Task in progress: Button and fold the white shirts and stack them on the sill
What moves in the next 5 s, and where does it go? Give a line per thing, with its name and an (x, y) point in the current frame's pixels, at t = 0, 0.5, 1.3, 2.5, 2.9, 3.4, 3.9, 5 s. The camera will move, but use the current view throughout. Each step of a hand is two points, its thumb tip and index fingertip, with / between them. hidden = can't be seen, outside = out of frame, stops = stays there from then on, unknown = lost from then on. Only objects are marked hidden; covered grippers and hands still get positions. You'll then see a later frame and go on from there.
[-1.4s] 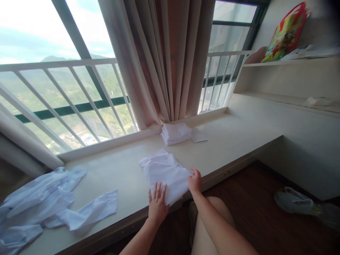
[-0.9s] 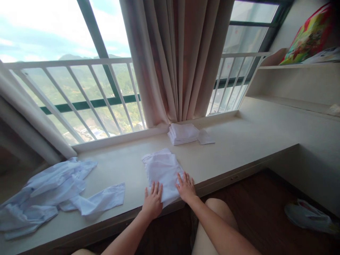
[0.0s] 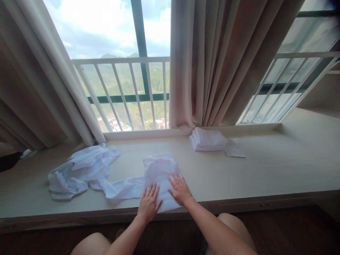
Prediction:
white shirt: (162, 181) (161, 183) (162, 183) (162, 181) (161, 182) (160, 182) (160, 183) (161, 189)
left hand: (161, 200)/(160, 186) (156, 172)/(155, 163) (157, 164)/(155, 157) (145, 211)/(159, 197) (142, 211)/(157, 199) (144, 209)/(155, 202) (139, 212)/(156, 198) (143, 193)/(145, 193)

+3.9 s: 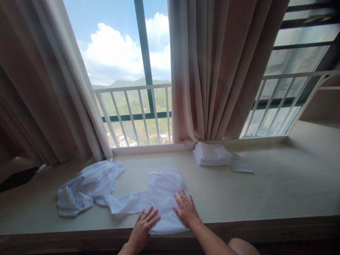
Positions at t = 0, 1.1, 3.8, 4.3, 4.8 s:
white shirt: (165, 200) (165, 205) (164, 209) stops
left hand: (143, 232)/(161, 217) (148, 209)/(150, 210) (148, 209)/(148, 221) (147, 203)/(151, 212) (148, 204)/(149, 212)
right hand: (175, 208)/(174, 195) (188, 232)/(182, 208) (182, 203)/(179, 209) (180, 199)/(180, 203) (180, 199)/(181, 202)

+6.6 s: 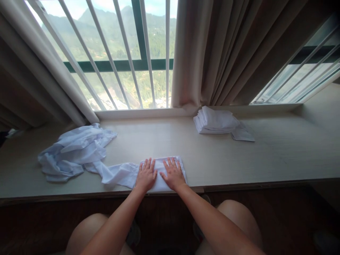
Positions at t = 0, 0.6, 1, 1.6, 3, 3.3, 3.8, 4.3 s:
white shirt: (161, 174) (162, 171) (162, 171) (161, 160) (163, 164) (165, 181) (164, 171) (164, 164)
left hand: (156, 170)/(155, 160) (156, 168)/(156, 158) (157, 169)/(157, 160) (159, 159)/(157, 149) (160, 163)/(159, 153) (162, 180)/(160, 167) (160, 167)/(160, 157) (161, 162)/(159, 152)
right hand: (161, 172)/(164, 160) (162, 170)/(165, 159) (163, 171)/(166, 160) (160, 158)/(164, 149) (163, 163)/(166, 154) (165, 181)/(168, 167) (164, 169)/(167, 158) (163, 163)/(166, 153)

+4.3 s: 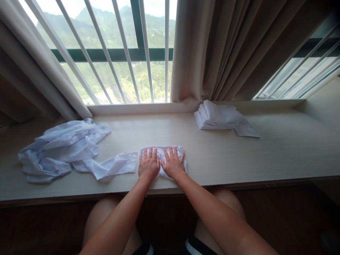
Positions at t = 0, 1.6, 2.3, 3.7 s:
white shirt: (162, 161) (164, 174) (191, 182) hidden
right hand: (161, 160)/(165, 150) (177, 186)/(172, 180) (199, 186)/(189, 187) unknown

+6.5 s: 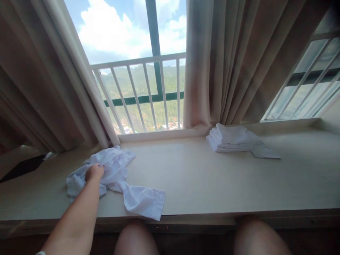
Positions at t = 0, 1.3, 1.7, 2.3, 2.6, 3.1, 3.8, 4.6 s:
white shirt: (112, 177) (215, 220) (219, 243) outside outside outside outside (189, 222)
left hand: (105, 162)/(102, 165) (180, 229)/(178, 219) (192, 236)/(194, 241) outside outside outside (194, 226)/(183, 224) unknown

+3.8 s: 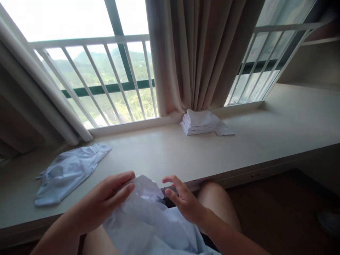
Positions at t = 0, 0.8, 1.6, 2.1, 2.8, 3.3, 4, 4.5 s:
white shirt: (146, 223) (141, 189) (136, 186) (139, 168) (146, 172) (149, 174) (148, 177) (146, 176)
right hand: (165, 191)/(162, 182) (167, 149)/(170, 154) (180, 127)/(180, 130) (177, 98)/(179, 101) unknown

